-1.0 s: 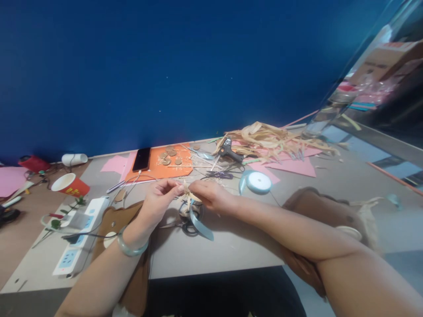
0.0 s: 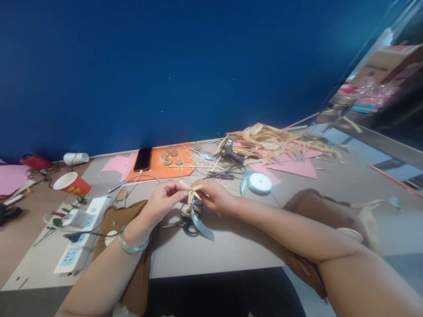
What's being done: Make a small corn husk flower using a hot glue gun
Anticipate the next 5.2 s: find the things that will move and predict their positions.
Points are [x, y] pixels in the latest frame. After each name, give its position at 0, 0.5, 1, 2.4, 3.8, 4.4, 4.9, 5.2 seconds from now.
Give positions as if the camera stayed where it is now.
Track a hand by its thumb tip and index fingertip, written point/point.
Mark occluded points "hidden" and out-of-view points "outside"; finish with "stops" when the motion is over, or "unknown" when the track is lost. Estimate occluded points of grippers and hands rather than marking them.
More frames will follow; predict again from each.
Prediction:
light blue satin ribbon: [200, 224] [200, 224] [200, 224] [200, 224] [200, 224] [203, 225] [223, 207] hidden
tan corn husk strip: [193, 193] [194, 197] [193, 198] [210, 168] hidden hidden hidden hidden
left hand: [190, 191]/[190, 195] [191, 195]/[191, 200] [190, 196]/[188, 201] [183, 181]/[182, 189] [186, 184]/[184, 190] [173, 183]/[173, 184] [189, 186]/[191, 189] [195, 195]/[191, 205]
right hand: [197, 193]/[190, 195] [197, 197]/[190, 199] [197, 198]/[189, 200] [199, 171]/[202, 170] [277, 152]/[282, 149] [196, 205]/[195, 206] [217, 188]/[211, 188] [193, 200]/[195, 197]

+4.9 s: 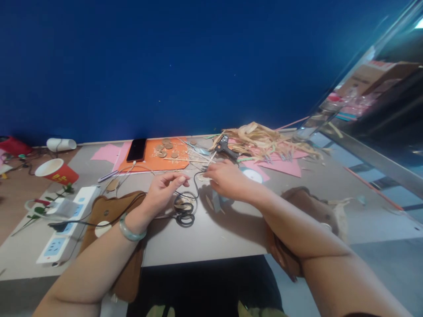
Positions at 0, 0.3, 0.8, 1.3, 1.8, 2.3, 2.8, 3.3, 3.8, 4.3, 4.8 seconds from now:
light blue satin ribbon: [217, 199] hidden hidden hidden hidden [226, 190] stops
left hand: [185, 177]/[187, 181] [191, 187]/[186, 196] [189, 185]/[185, 193] [190, 184]/[186, 194] [189, 183]/[186, 191] [172, 175]/[174, 177] [178, 175]/[180, 177] [190, 183]/[184, 192] [190, 185]/[185, 192] [189, 184]/[186, 192] [179, 175]/[179, 176]
right hand: [211, 181]/[206, 181] [189, 190]/[191, 189] [194, 184]/[191, 188] [194, 182]/[194, 187] [198, 175]/[199, 180] [195, 222]/[199, 232] [189, 230]/[197, 222] [190, 184]/[192, 188] [193, 184]/[193, 188] [192, 182]/[194, 188] [195, 202]/[204, 215]

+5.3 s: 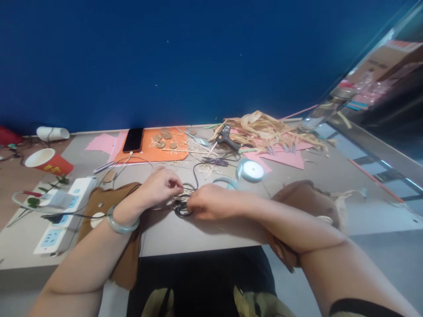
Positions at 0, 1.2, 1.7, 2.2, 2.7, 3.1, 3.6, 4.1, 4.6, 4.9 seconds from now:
black-handled scissors: [178, 208] [176, 208] [177, 217] stops
small pale corn husk petal: hidden hidden [170, 154] [167, 151] [165, 151] [166, 150] [177, 163] stops
left hand: [184, 189]/[182, 192] [179, 180]/[179, 181] [168, 157]/[164, 158] [167, 156]/[163, 155] [166, 155]/[163, 154] [166, 156]/[163, 154] [173, 163]/[177, 159] [177, 162]/[175, 164] [179, 164]/[177, 166] [178, 165]/[176, 167]
right hand: [197, 217]/[196, 216] [188, 209]/[192, 214] [192, 230]/[194, 224] [192, 173]/[191, 174] [179, 166]/[179, 160] [185, 164]/[186, 165] [180, 164]/[184, 168] [181, 166]/[181, 171] [179, 170]/[183, 174] [179, 170]/[181, 174]

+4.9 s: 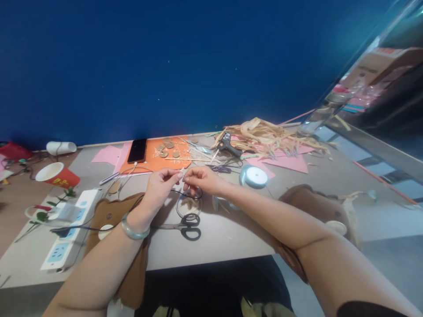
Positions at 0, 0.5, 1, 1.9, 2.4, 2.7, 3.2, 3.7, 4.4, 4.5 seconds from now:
small pale corn husk petal: [183, 173] [183, 174] [182, 171] [181, 165] [179, 165] [179, 165] [178, 165] [183, 169] stops
left hand: [182, 174]/[180, 176] [183, 176]/[181, 179] [182, 173]/[180, 175] [183, 175]/[178, 166] [180, 172]/[175, 165] [181, 172]/[176, 166] [180, 172]/[170, 162] [185, 174]/[175, 166] [188, 180]/[178, 167] [188, 180]/[178, 168]

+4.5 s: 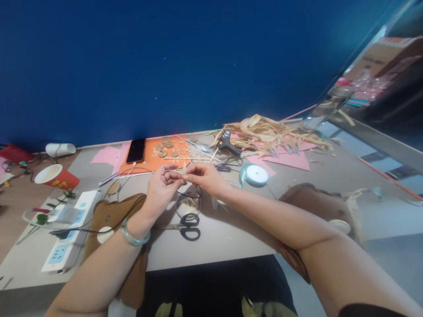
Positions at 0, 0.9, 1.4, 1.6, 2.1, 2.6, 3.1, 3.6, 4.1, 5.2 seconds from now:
black hot glue gun: [227, 143] [227, 143] [227, 143] [227, 143] [227, 143] [227, 143] [226, 140] [231, 121] [198, 150] [200, 149]
small pale corn husk petal: [184, 170] [189, 167] [192, 163] [190, 164] [186, 169] [182, 168] [175, 165] [176, 162] [172, 159] [173, 158]
left hand: [187, 180]/[177, 167] [189, 181]/[183, 181] [180, 179]/[178, 174] [183, 175]/[180, 174] [189, 178]/[184, 176] [184, 176]/[181, 177] [179, 172]/[172, 171] [179, 171]/[174, 168] [175, 167]/[174, 168] [176, 168]/[174, 168]
right hand: [182, 176]/[185, 177] [186, 170]/[192, 175] [190, 167]/[193, 170] [188, 168]/[192, 172] [184, 174]/[189, 178] [197, 159]/[200, 164] [229, 150]/[232, 145] [233, 133]/[236, 120] [199, 160]/[203, 164] [199, 158]/[202, 166]

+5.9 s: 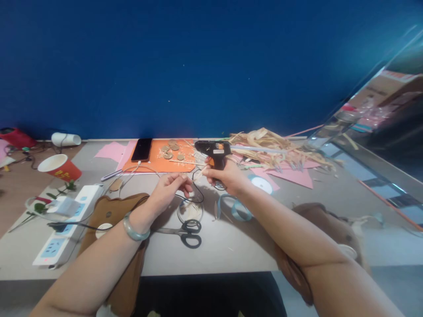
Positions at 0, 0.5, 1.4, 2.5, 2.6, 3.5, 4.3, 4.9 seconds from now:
black hot glue gun: [215, 151] [214, 153] [205, 162] [214, 158] [214, 158] [209, 165] [204, 175] [204, 174]
small pale corn husk petal: [196, 175] [195, 175] [193, 176] [197, 181] [197, 181] [185, 168] stops
left hand: [189, 175]/[191, 184] [192, 179]/[189, 183] [191, 178]/[190, 182] [200, 191]/[196, 193] [200, 191]/[195, 193] [187, 175]/[186, 179] stops
right hand: [203, 172]/[207, 161] [202, 173]/[205, 163] [193, 183]/[197, 174] [198, 174]/[203, 168] [197, 173]/[203, 167] [204, 172]/[207, 175] [202, 185]/[203, 185] [202, 182]/[201, 180]

